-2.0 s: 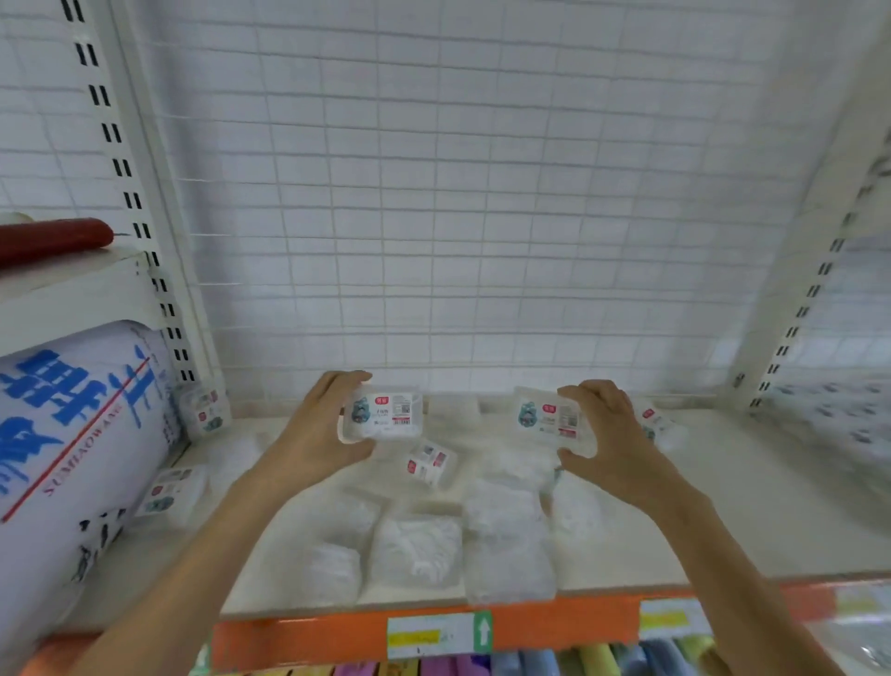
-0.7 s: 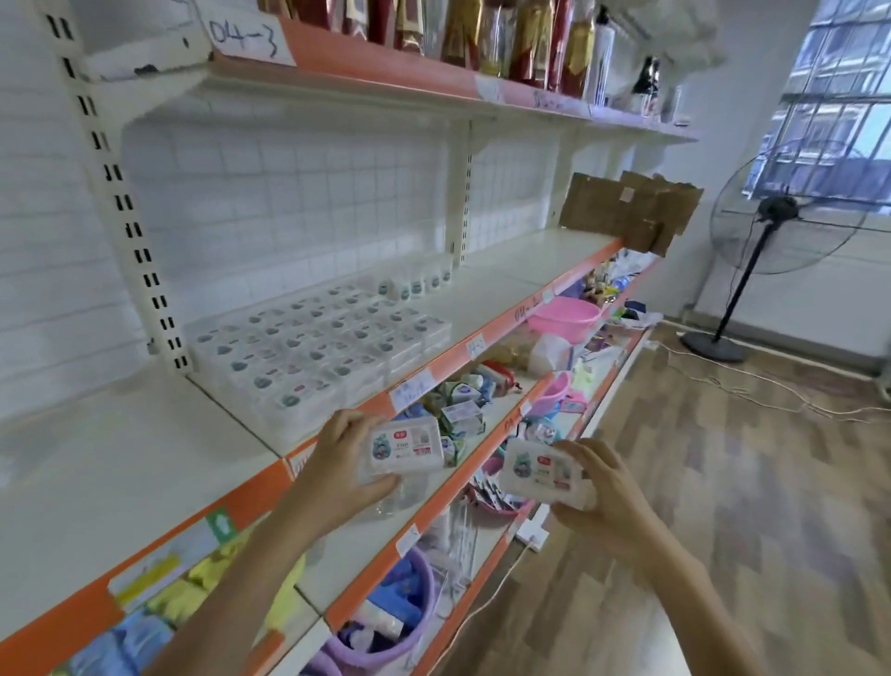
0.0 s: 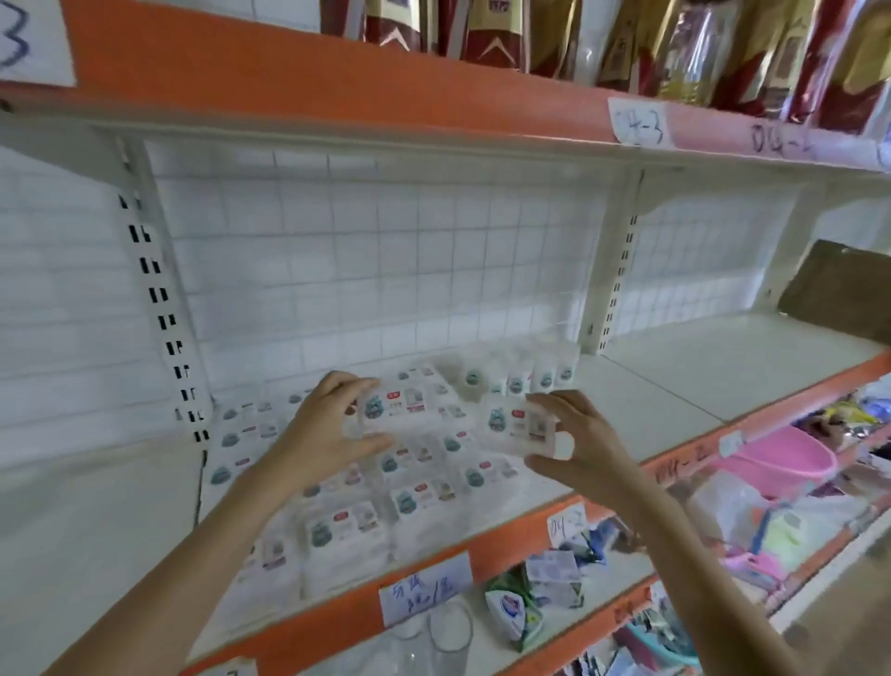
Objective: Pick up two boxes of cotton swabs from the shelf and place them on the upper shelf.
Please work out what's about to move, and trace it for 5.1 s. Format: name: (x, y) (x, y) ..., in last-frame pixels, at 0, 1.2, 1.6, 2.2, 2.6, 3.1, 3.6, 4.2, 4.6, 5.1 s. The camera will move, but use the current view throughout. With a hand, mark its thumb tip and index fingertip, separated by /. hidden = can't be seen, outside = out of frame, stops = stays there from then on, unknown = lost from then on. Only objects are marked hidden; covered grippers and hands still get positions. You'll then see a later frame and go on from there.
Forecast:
clear cotton swab box: (394, 406) (241, 394) stops
clear cotton swab box: (518, 424) (303, 381) stops
left hand: (394, 434)/(383, 374) (229, 402)/(223, 387) (234, 403)/(221, 383) (255, 499)/(238, 481) outside unknown
right hand: (526, 457)/(524, 393) (316, 391)/(312, 373) (314, 389)/(310, 369) (468, 438)/(464, 415) (535, 597)/(516, 565) outside unknown

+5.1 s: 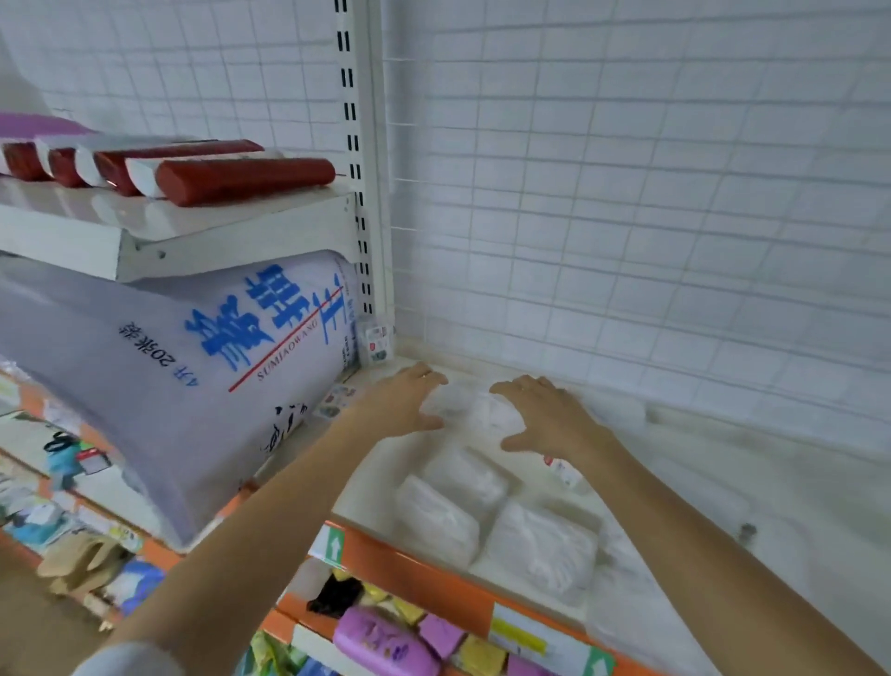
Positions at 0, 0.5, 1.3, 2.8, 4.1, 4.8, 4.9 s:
clear cotton swab box: (445, 401) (448, 403) (443, 423) outside outside outside outside
clear cotton swab box: (498, 411) (504, 418) (516, 428) hidden hidden outside outside
left hand: (446, 420)/(446, 375) (459, 413)/(450, 393) (441, 445)/(447, 411) outside outside outside outside
right hand: (502, 440)/(491, 383) (510, 442)/(511, 411) (512, 431)/(530, 415) unknown

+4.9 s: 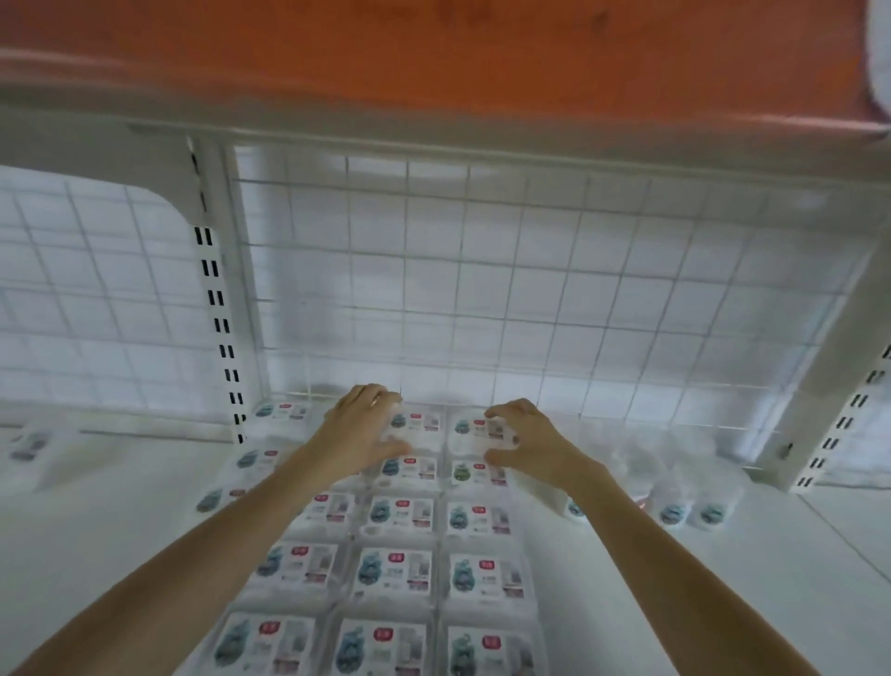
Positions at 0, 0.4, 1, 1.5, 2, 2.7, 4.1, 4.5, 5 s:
left hand: (415, 444)/(401, 393) (403, 435)/(400, 414) (402, 439)/(398, 411) (387, 489)/(388, 446) outside unknown
right hand: (483, 458)/(483, 412) (482, 448)/(481, 411) (476, 449)/(480, 410) (542, 513)/(545, 461) outside outside outside outside outside

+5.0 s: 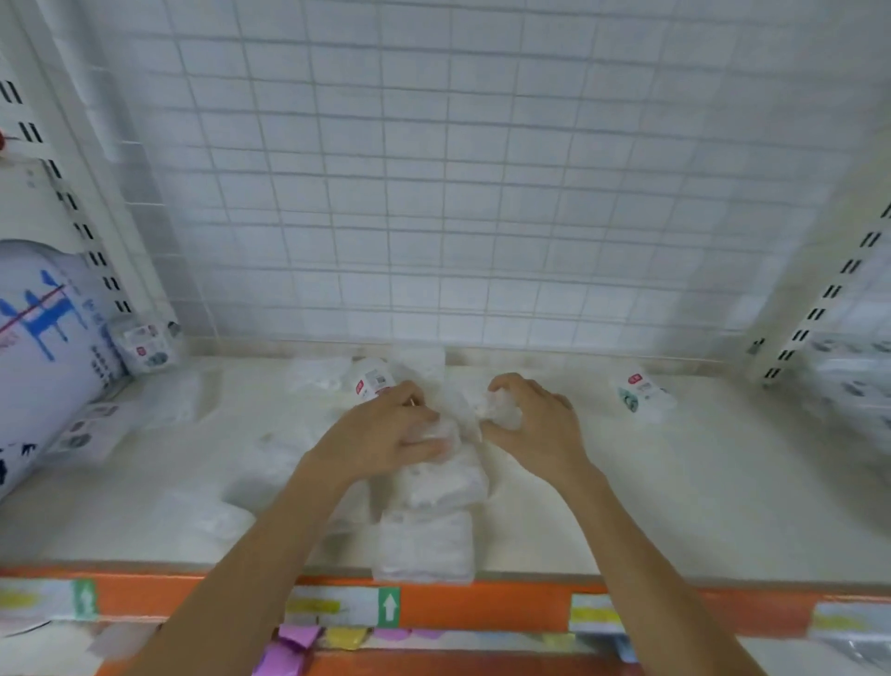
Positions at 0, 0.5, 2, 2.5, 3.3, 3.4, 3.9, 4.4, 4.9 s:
clear cotton swab box: (432, 435) (416, 436) (560, 478) outside outside outside outside (876, 383) (870, 377)
clear cotton swab box: (498, 407) (485, 402) (778, 572) outside outside outside outside outside outside
left hand: (448, 446)/(440, 417) (418, 389)/(411, 406) (542, 521)/(564, 434) outside outside outside outside/(882, 362) (889, 405)/(834, 365) (874, 396)/(834, 362)
right hand: (480, 420)/(491, 389) (517, 393)/(514, 387) (771, 618)/(790, 524) outside outside outside outside outside outside

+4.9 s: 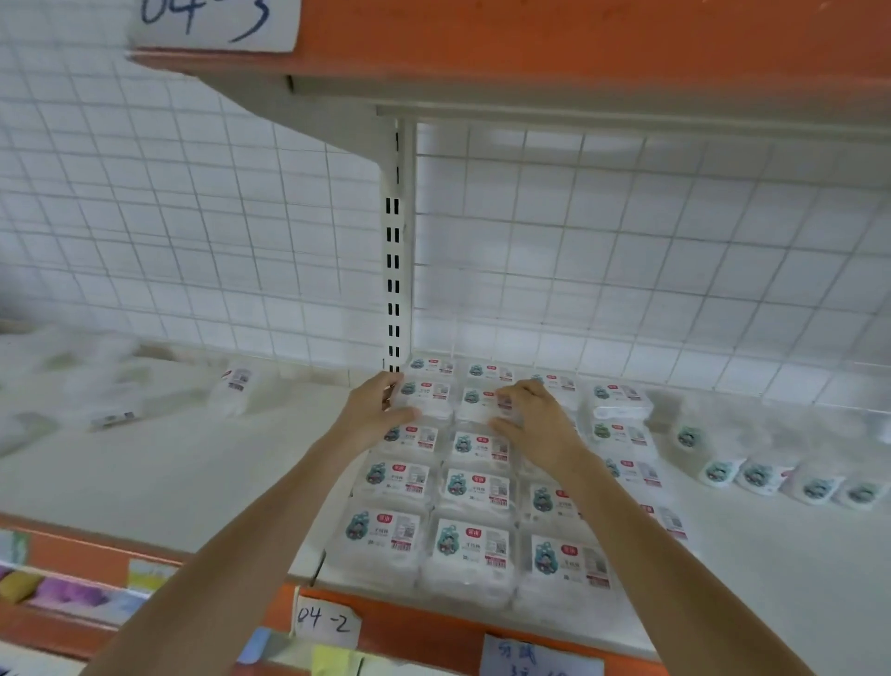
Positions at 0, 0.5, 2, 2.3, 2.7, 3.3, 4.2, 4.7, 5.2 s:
right hand: (492, 417)/(496, 389) (497, 417)/(505, 387) outside outside outside outside outside outside outside

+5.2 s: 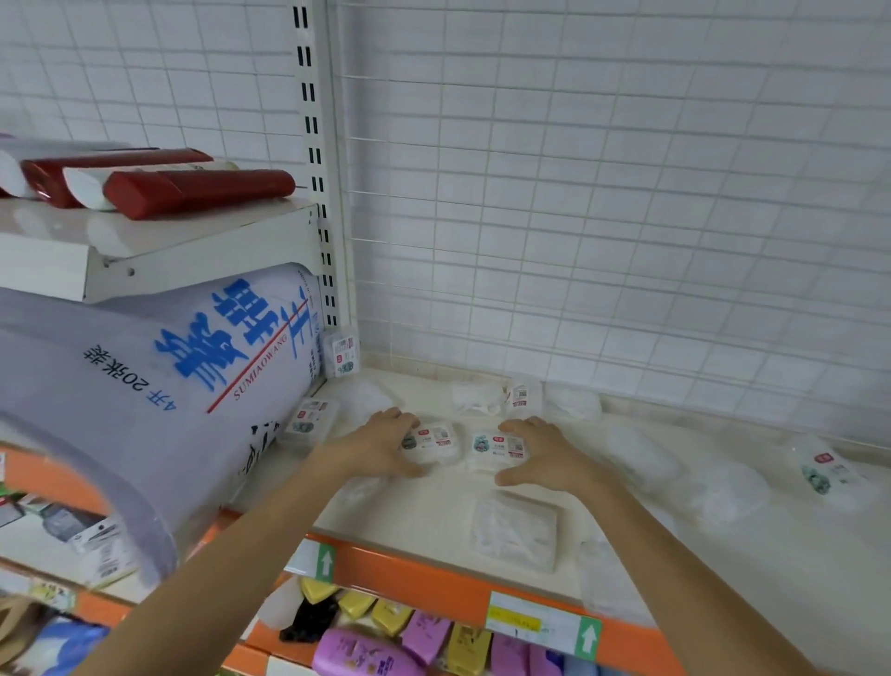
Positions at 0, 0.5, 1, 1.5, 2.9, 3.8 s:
clear cotton swab box: (427, 442) (434, 405) (703, 547) outside outside outside
clear cotton swab box: (500, 447) (547, 433) outside hidden outside outside
left hand: (434, 469)/(420, 423) (418, 429)/(434, 373) (679, 582)/(713, 499) outside outside outside
right hand: (493, 477)/(498, 423) (546, 455)/(555, 391) outside unknown

